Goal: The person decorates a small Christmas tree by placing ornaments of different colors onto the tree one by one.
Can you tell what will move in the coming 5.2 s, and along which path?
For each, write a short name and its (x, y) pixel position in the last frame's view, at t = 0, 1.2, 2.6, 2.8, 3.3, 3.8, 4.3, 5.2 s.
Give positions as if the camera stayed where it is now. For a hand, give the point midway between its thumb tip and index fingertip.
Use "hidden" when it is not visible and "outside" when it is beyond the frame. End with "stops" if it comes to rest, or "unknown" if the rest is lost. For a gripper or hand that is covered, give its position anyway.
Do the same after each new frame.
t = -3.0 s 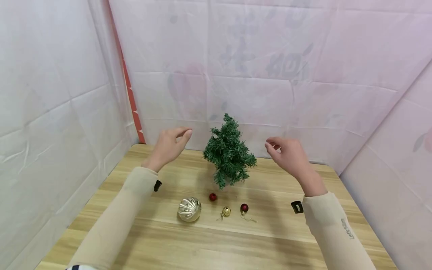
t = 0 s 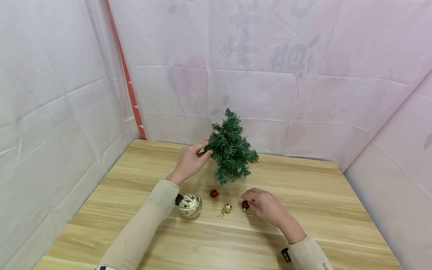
small red ball ornament: (246, 205) (247, 201) (241, 188) (239, 187) (237, 182) (237, 178) (237, 176) (238, 173)
left hand: (215, 147) (215, 147) (215, 147) (214, 147) (210, 148) (223, 162) (231, 175) (232, 181)
right hand: (250, 203) (249, 206) (243, 192) (241, 190) (240, 185) (240, 181) (241, 178) (241, 176)

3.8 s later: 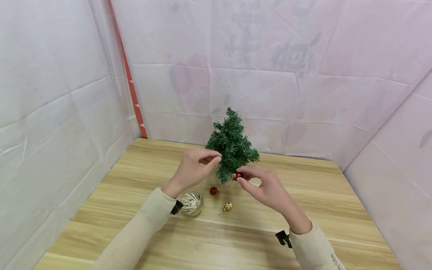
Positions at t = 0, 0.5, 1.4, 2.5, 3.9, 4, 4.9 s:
small red ball ornament: (238, 176) (239, 174) (239, 171) (236, 179) (230, 184) stops
left hand: (225, 160) (233, 174) (234, 179) (235, 172) (236, 176) stops

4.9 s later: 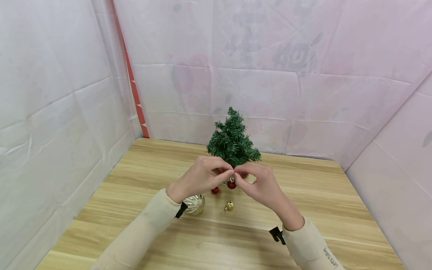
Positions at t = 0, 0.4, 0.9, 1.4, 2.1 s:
small red ball ornament: (232, 184) (232, 183) (230, 175) (231, 169) (229, 166)
left hand: (238, 176) (236, 176) (235, 167) (237, 159) (237, 154)
right hand: (238, 176) (239, 174) (241, 166) (242, 159) (242, 153)

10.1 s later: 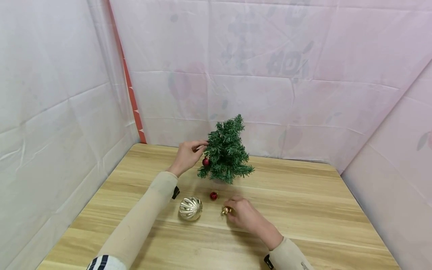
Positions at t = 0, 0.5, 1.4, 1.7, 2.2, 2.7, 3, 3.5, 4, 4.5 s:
small gold ball ornament: (227, 210) (228, 207) (229, 197) (228, 196) (231, 191) (232, 186) (233, 182) stops
left hand: (211, 146) (211, 147) (209, 146) (208, 146) (210, 146) (219, 159) (221, 164) (225, 174) (229, 177) (229, 175)
right hand: (229, 214) (230, 210) (230, 201) (229, 198) (232, 195) (234, 189) (235, 185) (236, 182) stops

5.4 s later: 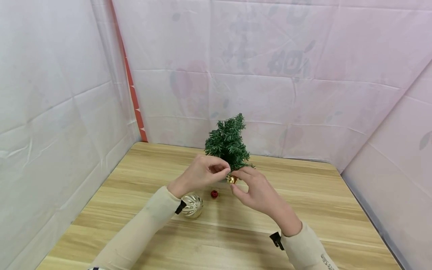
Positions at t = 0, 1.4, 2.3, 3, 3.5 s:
left hand: (233, 174) (234, 173) (230, 175) (236, 173) (237, 166)

